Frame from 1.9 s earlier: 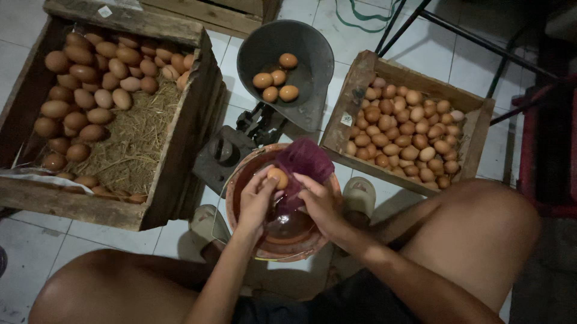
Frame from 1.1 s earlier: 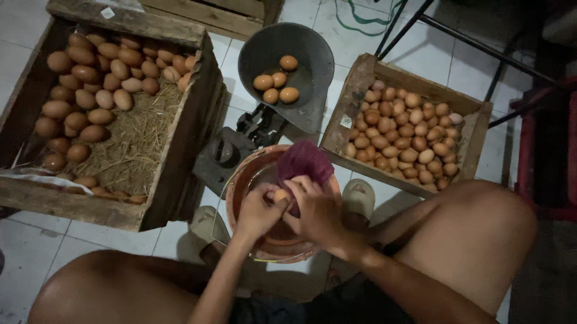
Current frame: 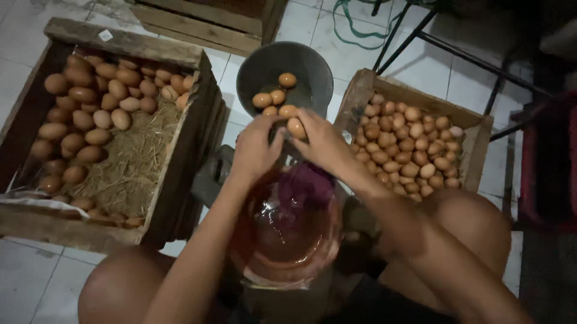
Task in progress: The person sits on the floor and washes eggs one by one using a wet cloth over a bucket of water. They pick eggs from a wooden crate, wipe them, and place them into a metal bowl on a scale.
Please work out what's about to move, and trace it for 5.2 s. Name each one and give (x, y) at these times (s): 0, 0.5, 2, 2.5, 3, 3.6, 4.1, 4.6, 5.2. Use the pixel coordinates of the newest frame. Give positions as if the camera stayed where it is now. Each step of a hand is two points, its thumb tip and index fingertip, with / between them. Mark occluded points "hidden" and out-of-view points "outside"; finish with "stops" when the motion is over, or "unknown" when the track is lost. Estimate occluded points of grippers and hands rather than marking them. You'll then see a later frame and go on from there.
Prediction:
brown egg: (298, 128) (295, 100) (296, 90) stops
left hand: (283, 129)/(283, 118) (272, 114)/(270, 100) (276, 104)/(270, 101) (272, 134)/(266, 106) (273, 156)/(266, 128) (280, 173)/(274, 154) (273, 164)/(268, 166) (218, 183)/(208, 158) (114, 167)/(96, 160)
right hand: (294, 139)/(290, 119) (295, 107)/(291, 90) (293, 98)/(297, 96) (310, 121)/(316, 94) (320, 135)/(326, 115) (319, 136)/(323, 124) (301, 135)/(304, 134) (222, 157)/(212, 143) (115, 155)/(114, 141)

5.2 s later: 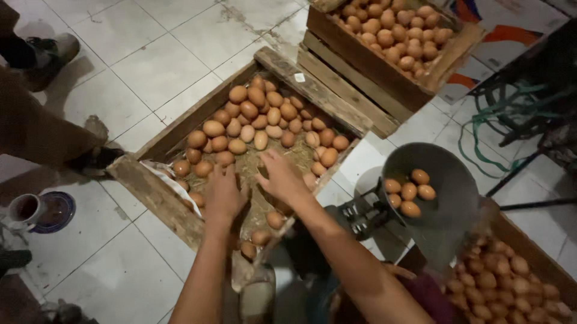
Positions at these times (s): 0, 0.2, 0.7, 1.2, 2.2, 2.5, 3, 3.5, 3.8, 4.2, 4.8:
brown egg: (225, 159) (225, 159) (258, 162) (302, 166) outside outside (363, 319) (363, 314) (363, 310) (370, 318) outside
pale tan egg: (237, 146) (237, 146) (238, 152) (260, 167) (279, 177) stops
purple cloth: (431, 297) (431, 297) (431, 297) (431, 297) (431, 297) (431, 297) (431, 297) (418, 308) (418, 309) (420, 311) (413, 302)
left hand: (246, 184)/(234, 169) (234, 173)/(221, 159) (234, 169)/(227, 156) (276, 190)/(268, 181) outside/(351, 322) outside/(357, 304) outside/(356, 311) outside/(370, 302) (371, 323)/(368, 298) outside/(370, 307) outside/(392, 317)
right hand: (256, 175)/(258, 162) (244, 160)/(240, 142) (244, 160)/(240, 143) (297, 178)/(305, 158) outside outside (374, 314)/(376, 312) (371, 315)/(373, 306) (386, 316)/(380, 303) (386, 313)/(382, 306) (385, 302)/(380, 300)

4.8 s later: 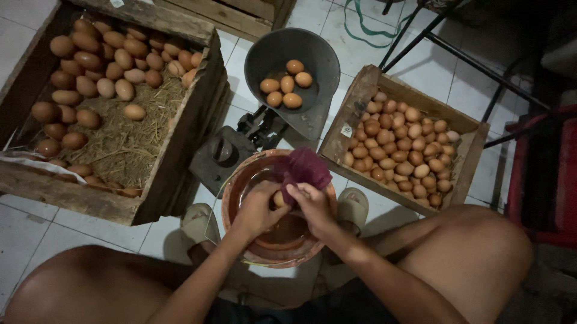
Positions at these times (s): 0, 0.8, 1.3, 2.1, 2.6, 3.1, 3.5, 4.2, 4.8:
left hand: (288, 209)/(287, 190) (285, 210)/(285, 190) (283, 204)/(283, 183) (285, 211)/(278, 193) (281, 207)/(279, 192) (285, 204)/(284, 189) (285, 203)/(280, 184) (289, 208)/(285, 186) (284, 202)/(278, 183)
right hand: (290, 185)/(291, 186) (290, 185)/(292, 187) (285, 183)/(287, 182) (284, 187)/(288, 188) (277, 192)/(284, 186) (289, 184)/(290, 185) stops

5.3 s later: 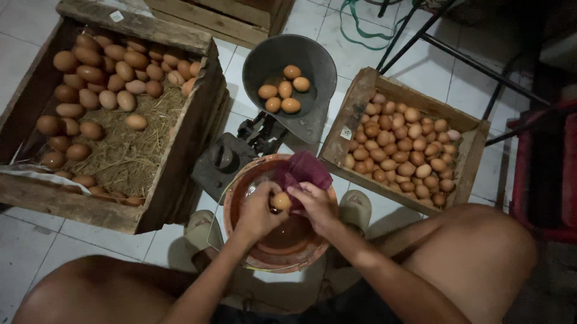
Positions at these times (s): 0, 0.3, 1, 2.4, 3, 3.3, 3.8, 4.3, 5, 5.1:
left hand: (287, 212)/(281, 192) (278, 219)/(274, 206) (290, 216)/(289, 198) (277, 188)/(276, 195) (280, 193)/(281, 202) (283, 198)/(279, 188) (283, 202)/(278, 185) (286, 202)/(280, 187) (287, 207)/(282, 190) (284, 209)/(281, 194)
right hand: (286, 186)/(292, 185) (284, 200)/(289, 193) (276, 193)/(287, 189) (281, 191)/(286, 186) (282, 191)/(287, 186) (287, 183)/(288, 184) stops

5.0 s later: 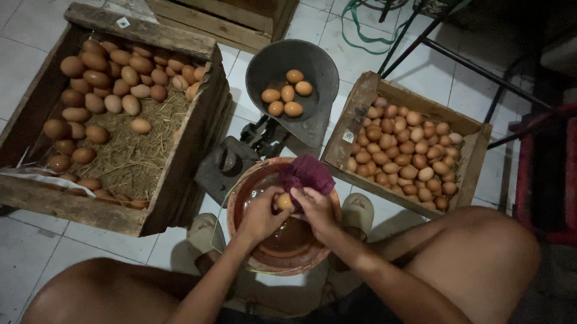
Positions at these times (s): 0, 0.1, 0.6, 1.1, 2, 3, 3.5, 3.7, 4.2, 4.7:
left hand: (290, 209)/(284, 192) (286, 211)/(283, 196) (282, 203)/(275, 204) (290, 203)/(285, 191) (286, 203)/(278, 188) (282, 194)/(277, 182) (292, 209)/(278, 181) (287, 201)/(280, 181) (279, 194)/(283, 186) (281, 188)/(283, 187)

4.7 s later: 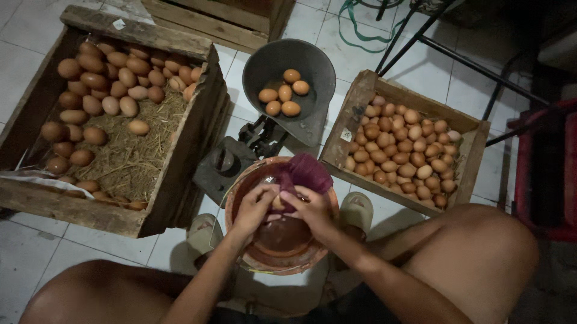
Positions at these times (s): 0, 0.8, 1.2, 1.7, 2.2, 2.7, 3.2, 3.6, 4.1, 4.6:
brown egg: (277, 201) (276, 194) (273, 191) (277, 199) (276, 192) (279, 193) (281, 190) (275, 201) (276, 189) (276, 195)
left hand: (279, 188)/(281, 187) (281, 191)/(284, 186) (276, 187)/(272, 185) (278, 191)/(282, 189) (278, 193)/(270, 187) (276, 190)/(270, 183) (286, 196)/(278, 185) (274, 186)/(274, 199) (277, 190)/(273, 187) (278, 189)/(277, 181)

